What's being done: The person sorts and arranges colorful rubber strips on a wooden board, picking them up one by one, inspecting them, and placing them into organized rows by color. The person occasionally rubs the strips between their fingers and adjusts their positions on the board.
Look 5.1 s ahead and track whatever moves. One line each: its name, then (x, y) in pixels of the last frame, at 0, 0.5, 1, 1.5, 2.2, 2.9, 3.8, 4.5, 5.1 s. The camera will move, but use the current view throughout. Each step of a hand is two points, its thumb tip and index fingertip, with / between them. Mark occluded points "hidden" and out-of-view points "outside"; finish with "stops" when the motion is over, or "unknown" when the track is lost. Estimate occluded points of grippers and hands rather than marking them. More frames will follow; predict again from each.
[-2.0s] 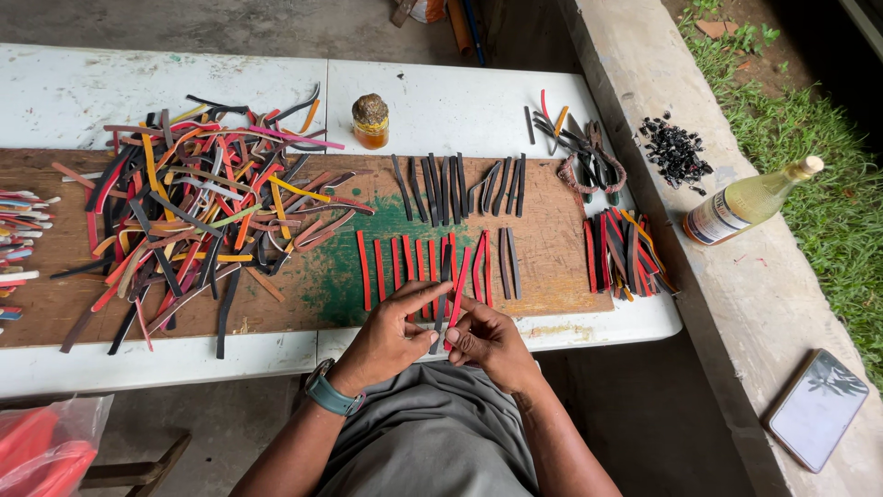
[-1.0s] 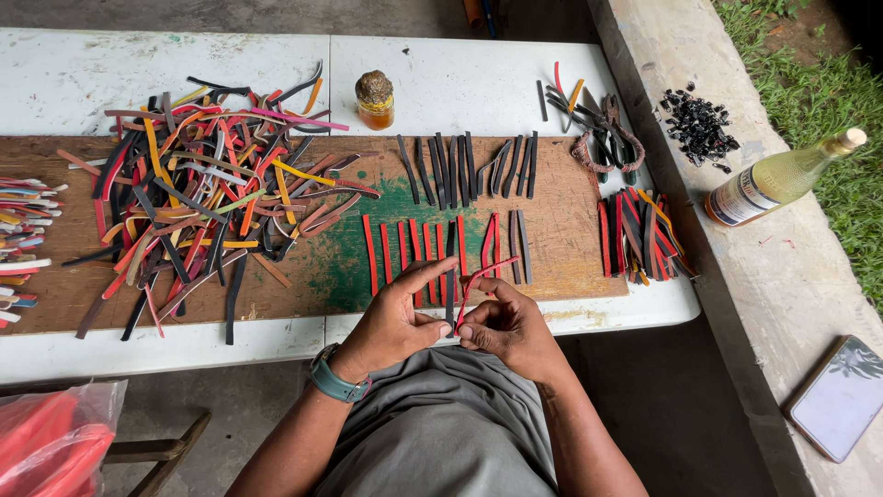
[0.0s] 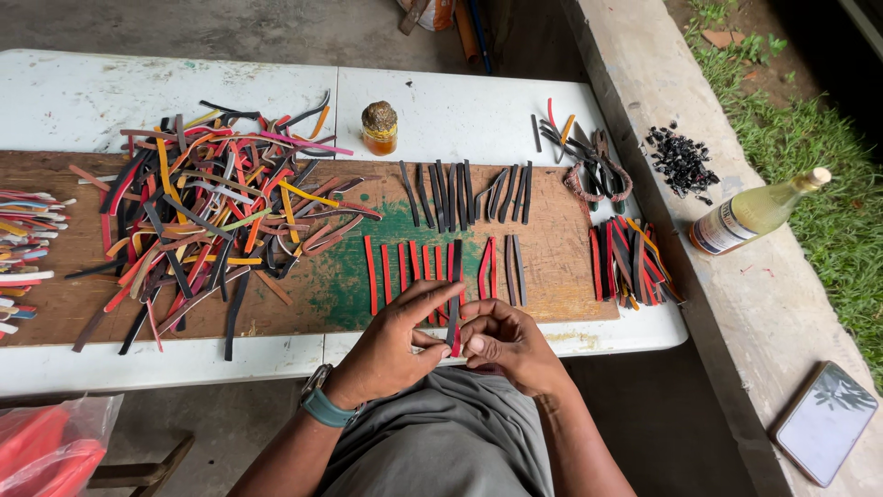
black rubber strip: (455, 295) (443, 290) (444, 290) (451, 295) (446, 300) (449, 299) (456, 313) (454, 321) (455, 327)
red rubber strip: (459, 300) (454, 291) (454, 291) (461, 298) (462, 297) (459, 298) (464, 313) (461, 322) (463, 328)
left hand: (445, 345)/(464, 279) (444, 325)/(449, 266) (441, 321)/(451, 268) (447, 327)/(460, 281) (442, 319)/(449, 278) (448, 324)/(458, 284) (451, 314)/(452, 285) (453, 313)/(447, 280) (452, 303)/(454, 298)
right hand: (469, 342)/(463, 313) (465, 329)/(472, 296) (460, 329)/(472, 298) (464, 322)/(481, 273) (463, 321)/(481, 280) (461, 327)/(475, 278) (468, 315)/(485, 274) (459, 321)/(477, 277) (471, 308)/(483, 272)

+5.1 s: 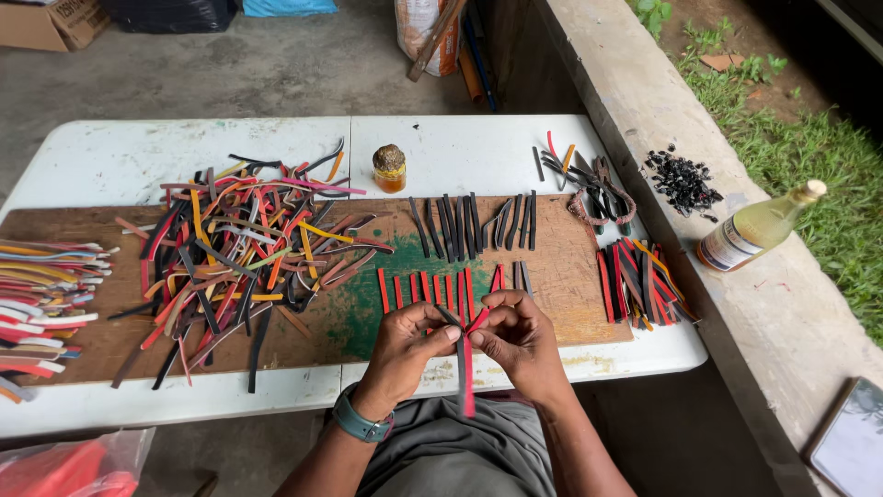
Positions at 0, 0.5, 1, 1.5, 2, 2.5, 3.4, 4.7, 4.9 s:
black rubber strip: (459, 352) (459, 348) (464, 351) (457, 363) (459, 363) (463, 366) (551, 271) stops
red rubber strip: (468, 353) (468, 349) (470, 351) (463, 364) (465, 364) (468, 368) (555, 265) stops
left hand: (456, 329)/(458, 324) (457, 331)/(456, 309) (461, 334)/(461, 308) (458, 329)/(458, 309) (458, 328)/(451, 306) (462, 329)/(462, 306) (543, 253)/(545, 260) (540, 288)/(536, 266) (540, 292)/(537, 270)
right hand: (474, 333)/(483, 298) (476, 332)/(486, 300) (472, 335)/(481, 305) (476, 330)/(475, 324) (475, 331)/(471, 328) (474, 333)/(475, 333) (565, 307)/(559, 270) (550, 301)/(554, 277) (553, 294)/(558, 267)

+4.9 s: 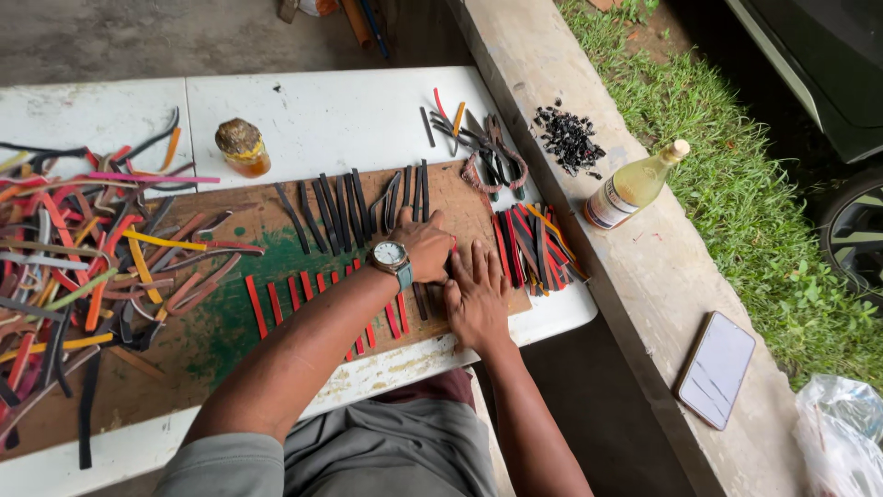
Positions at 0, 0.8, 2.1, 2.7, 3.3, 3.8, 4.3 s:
red rubber strip: (455, 257) (457, 266) (458, 270) (454, 256) (455, 268) (463, 283) hidden
left hand: (441, 286)/(437, 262) (436, 290)/(432, 268) (437, 288)/(442, 254) (433, 285)/(438, 256) (436, 282)/(450, 227) (324, 310)/(309, 275) (244, 372)/(225, 349)
right hand: (452, 293)/(457, 260) (450, 322)/(460, 282) (458, 324)/(463, 288) (446, 298)/(451, 266) (468, 326)/(470, 305) (476, 275)/(485, 265) (555, 252)/(559, 241)

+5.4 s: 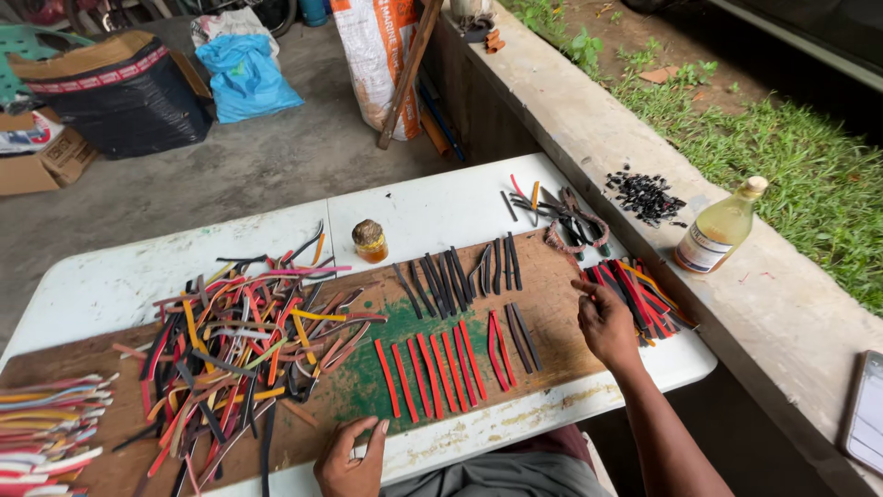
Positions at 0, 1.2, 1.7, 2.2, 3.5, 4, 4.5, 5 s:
black rubber strip: (515, 261) (515, 261) (515, 261) (515, 261) (503, 247) (504, 248) (470, 289) (417, 356)
left hand: (379, 419)/(367, 413) (374, 419)/(360, 405) (365, 407)/(366, 396) (374, 408)/(366, 397) (382, 419)/(376, 410) (491, 264)/(506, 250) (474, 254)/(488, 248) (440, 358)/(451, 346)
right hand: (580, 296)/(574, 282) (536, 314)/(543, 306) (564, 307)/(560, 293) (519, 267)/(526, 257) (529, 258)/(538, 258) (521, 275)/(528, 271) (574, 225)/(578, 227) (469, 388)/(470, 384)

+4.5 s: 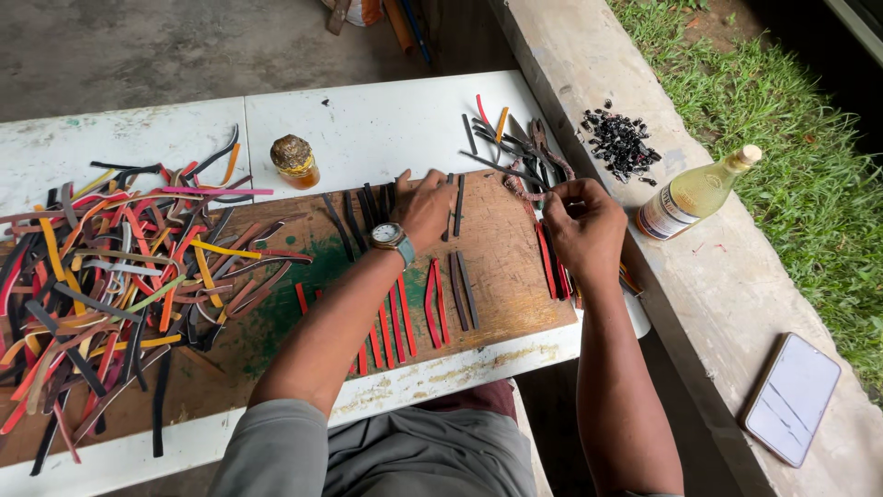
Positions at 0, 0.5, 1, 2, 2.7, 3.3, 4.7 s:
black rubber strip: (423, 258) (349, 336) (295, 405) (314, 370) (345, 346) (384, 335) (363, 352)
red rubber strip: (440, 301) (440, 301) (440, 301) (439, 303) (474, 277) (436, 326) (407, 328)
curved red rubber strip: (428, 305) (428, 305) (428, 305) (428, 305) (438, 315) (451, 305) (451, 305)
left hand: (434, 206)/(452, 201) (375, 329)/(391, 314) (323, 394)/(335, 382) (338, 380)/(330, 361) (365, 348)/(370, 332) (399, 350)/(403, 332) (393, 377)/(387, 335)
right hand: (552, 195)/(556, 198) (403, 368)/(404, 366) (452, 369)/(448, 351) (439, 307)/(428, 309) (462, 274)/(469, 268) (434, 340)/(433, 329) (406, 343)/(404, 337)

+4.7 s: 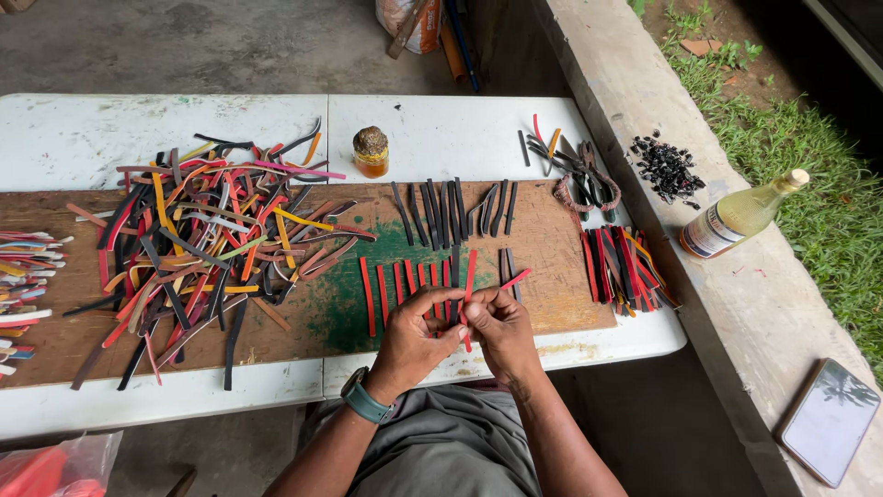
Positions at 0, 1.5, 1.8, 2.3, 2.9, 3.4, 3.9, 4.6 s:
black rubber strip: (455, 290) (438, 285) (439, 288) (448, 300) (427, 290) (429, 295) (444, 314) (438, 317)
red rubber strip: (468, 300) (455, 293) (450, 295) (455, 308) (466, 291) (451, 298) (456, 318) (454, 317)
left hand: (464, 329)/(463, 291) (442, 340)/(446, 270) (440, 342)/(449, 275) (445, 351)/(459, 283) (433, 325)/(427, 273) (438, 330)/(434, 278) (440, 347)/(456, 302) (437, 333)/(444, 302)
right hand: (475, 305)/(470, 301) (460, 342)/(469, 318) (457, 349)/(469, 322) (461, 346)/(472, 302) (459, 331)/(478, 312) (454, 334)/(475, 323) (460, 343)/(460, 306) (455, 333)/(453, 318)

